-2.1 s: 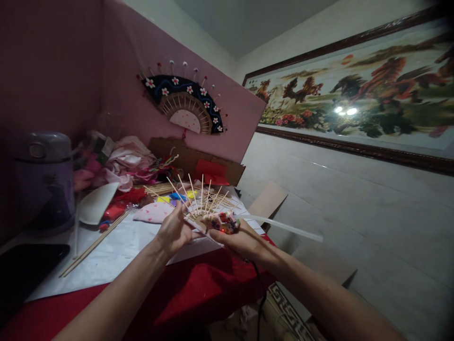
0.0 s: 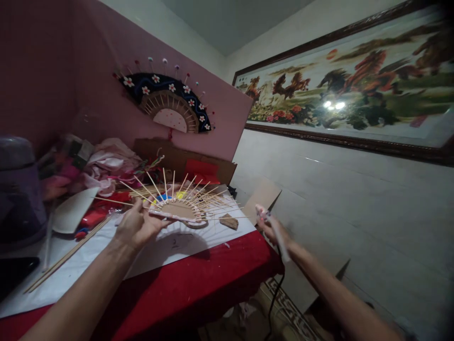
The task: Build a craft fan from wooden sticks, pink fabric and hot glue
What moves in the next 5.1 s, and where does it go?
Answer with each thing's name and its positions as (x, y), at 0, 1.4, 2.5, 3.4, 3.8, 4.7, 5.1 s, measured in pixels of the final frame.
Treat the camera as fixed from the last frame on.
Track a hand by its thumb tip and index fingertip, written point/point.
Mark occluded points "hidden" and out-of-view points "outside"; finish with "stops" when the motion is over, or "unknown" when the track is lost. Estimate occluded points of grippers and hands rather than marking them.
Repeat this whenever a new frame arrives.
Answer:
fan base with radiating wooden sticks: (176, 203) (156, 183) (169, 205) (172, 203) (171, 205) (172, 200) (175, 193)
floral hot glue gun: (267, 221) hidden (236, 227) stops
pink fabric semicircle: hidden (197, 234) (173, 217) (176, 218) (176, 218) (171, 210) (174, 206)
left hand: (143, 195)/(159, 190) (106, 173)/(129, 166) (140, 202)/(157, 196) (165, 212)/(161, 194) (164, 213)/(158, 194) (155, 210)/(151, 194) (153, 206)/(152, 190)
right hand: (255, 219)/(260, 224) (210, 235)/(213, 233) (192, 220)/(193, 214) (191, 221)/(188, 217) (191, 219)/(190, 215) (200, 223)/(198, 226) (188, 217)/(189, 221)

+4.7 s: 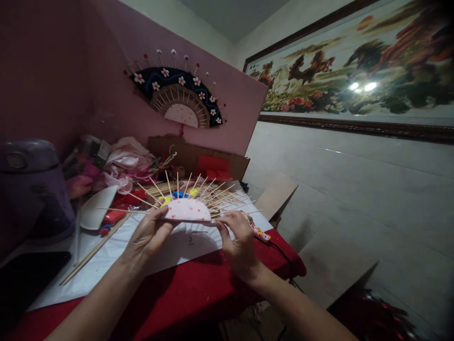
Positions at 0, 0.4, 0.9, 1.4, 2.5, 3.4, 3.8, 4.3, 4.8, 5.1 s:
fan base with radiating wooden sticks: (187, 198) (189, 192) (190, 187) (194, 187) (196, 191) (197, 188) (195, 195) (197, 199) stops
pink fabric semicircle: (187, 210) (187, 206) (187, 204) (192, 206) (195, 203) (196, 202) (197, 214) stops
left hand: (170, 208)/(166, 192) (168, 204)/(167, 187) (167, 203)/(166, 183) (172, 200)/(173, 187) (184, 203)/(187, 201) (192, 211)/(186, 226) (194, 225)/(197, 196) (192, 223)/(197, 195) stops
right hand: (217, 223)/(214, 225) (204, 217)/(204, 221) (202, 215)/(203, 224) (206, 212)/(206, 222) (212, 203)/(211, 218) (210, 201)/(206, 208) (205, 212)/(201, 217) (206, 214)/(200, 213) (207, 215)/(204, 220) (209, 214)/(205, 226)

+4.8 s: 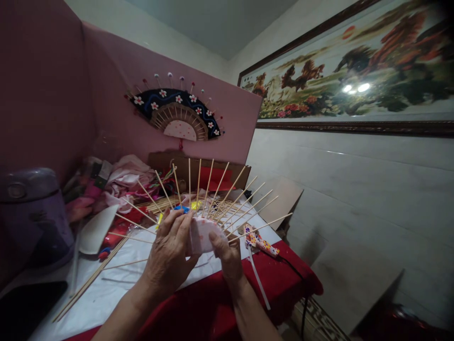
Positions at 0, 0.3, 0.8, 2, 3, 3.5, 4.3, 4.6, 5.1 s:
fan base with radiating wooden sticks: (199, 215) (199, 214) (200, 212) (207, 207) (203, 210) (198, 209) (191, 202) (191, 205) (185, 207)
pink fabric semicircle: (201, 235) (200, 235) (201, 233) (206, 223) (203, 230) (199, 230) (190, 221) (190, 221) (185, 223)
left hand: (194, 241)/(197, 212) (194, 241)/(196, 211) (195, 241)/(197, 215) (185, 232)/(192, 230) (195, 235)/(194, 225) (185, 228)/(186, 213) (179, 226)/(178, 212) (177, 226)/(178, 216) (175, 225)/(175, 221)
right hand: (210, 233)/(206, 238) (211, 231)/(208, 245) (208, 227)/(204, 230) (225, 218)/(223, 221) (223, 228)/(219, 226) (217, 235)/(217, 221) (192, 234)/(197, 228) (197, 226)/(198, 226) (201, 226)/(199, 231)

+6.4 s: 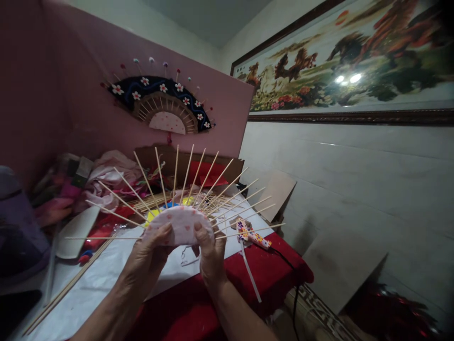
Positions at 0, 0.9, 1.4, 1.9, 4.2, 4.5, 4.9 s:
fan base with radiating wooden sticks: (181, 206) (186, 216) (186, 230) (205, 208) (198, 232) (202, 233) (205, 235)
pink fabric semicircle: (180, 225) (187, 235) (188, 243) (203, 224) (198, 242) (202, 243) (207, 243)
left hand: (173, 223)/(173, 211) (179, 239)/(175, 222) (182, 246)/(179, 228) (175, 227)/(175, 226) (174, 243)/(180, 240) (178, 244)/(183, 243) (183, 246)/(185, 249)
right hand: (197, 222)/(196, 219) (202, 233)/(206, 224) (212, 240)/(206, 234) (222, 229)/(217, 220) (216, 240)/(219, 238) (206, 243)/(209, 238) (209, 245)/(217, 247)

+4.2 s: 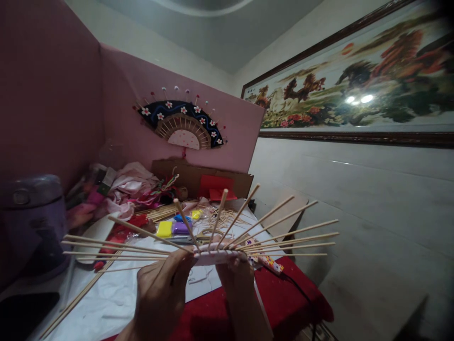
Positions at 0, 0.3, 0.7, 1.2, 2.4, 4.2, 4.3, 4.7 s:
fan base with radiating wooden sticks: (211, 247) (215, 249) (218, 252) (220, 240) (215, 230) (225, 195) (218, 199) (205, 203)
pink fabric semicircle: (211, 258) (215, 259) (220, 259) (220, 252) (218, 241) (224, 211) (218, 215) (207, 221)
left hand: (190, 256)/(195, 254) (193, 258)/(197, 257) (198, 260)/(199, 264) (196, 254)/(195, 245) (206, 234)/(205, 229) (202, 234)/(202, 237) (206, 234)/(204, 230) (198, 232)/(195, 250)
right hand: (228, 258)/(231, 256) (218, 260)/(221, 255) (222, 262)/(229, 265) (221, 253)/(223, 246) (206, 245)/(215, 234) (246, 210)/(224, 203) (242, 213)/(217, 206) (230, 215)/(207, 215)

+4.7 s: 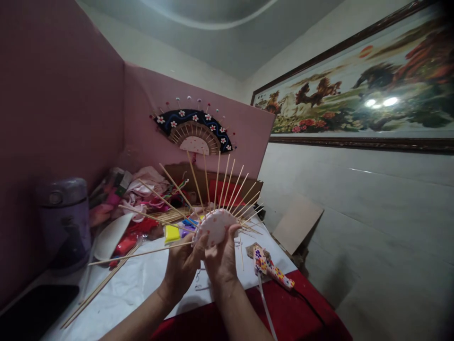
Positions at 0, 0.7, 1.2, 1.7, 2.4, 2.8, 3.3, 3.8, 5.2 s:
fan base with radiating wooden sticks: (214, 209) (210, 212) (198, 207) (201, 214) (197, 215) (197, 211) (196, 213) (193, 209) (189, 211)
pink fabric semicircle: (215, 227) (212, 230) (200, 223) (202, 227) (199, 229) (199, 226) (196, 224) stops
left hand: (206, 238)/(203, 256) (201, 239)/(203, 263) (182, 217)/(185, 247) (197, 222)/(197, 248) (200, 228)/(200, 246) (192, 221)/(196, 239) (183, 219)/(188, 230) (184, 218)/(184, 234) (187, 220)/(180, 244)
right hand: (238, 222)/(215, 221) (234, 222)/(208, 227) (219, 221)/(215, 233) (219, 225)/(217, 243) (214, 228)/(213, 246) (215, 225)/(214, 242) (238, 232)/(205, 243) (220, 221)/(208, 243) (212, 224)/(213, 246)

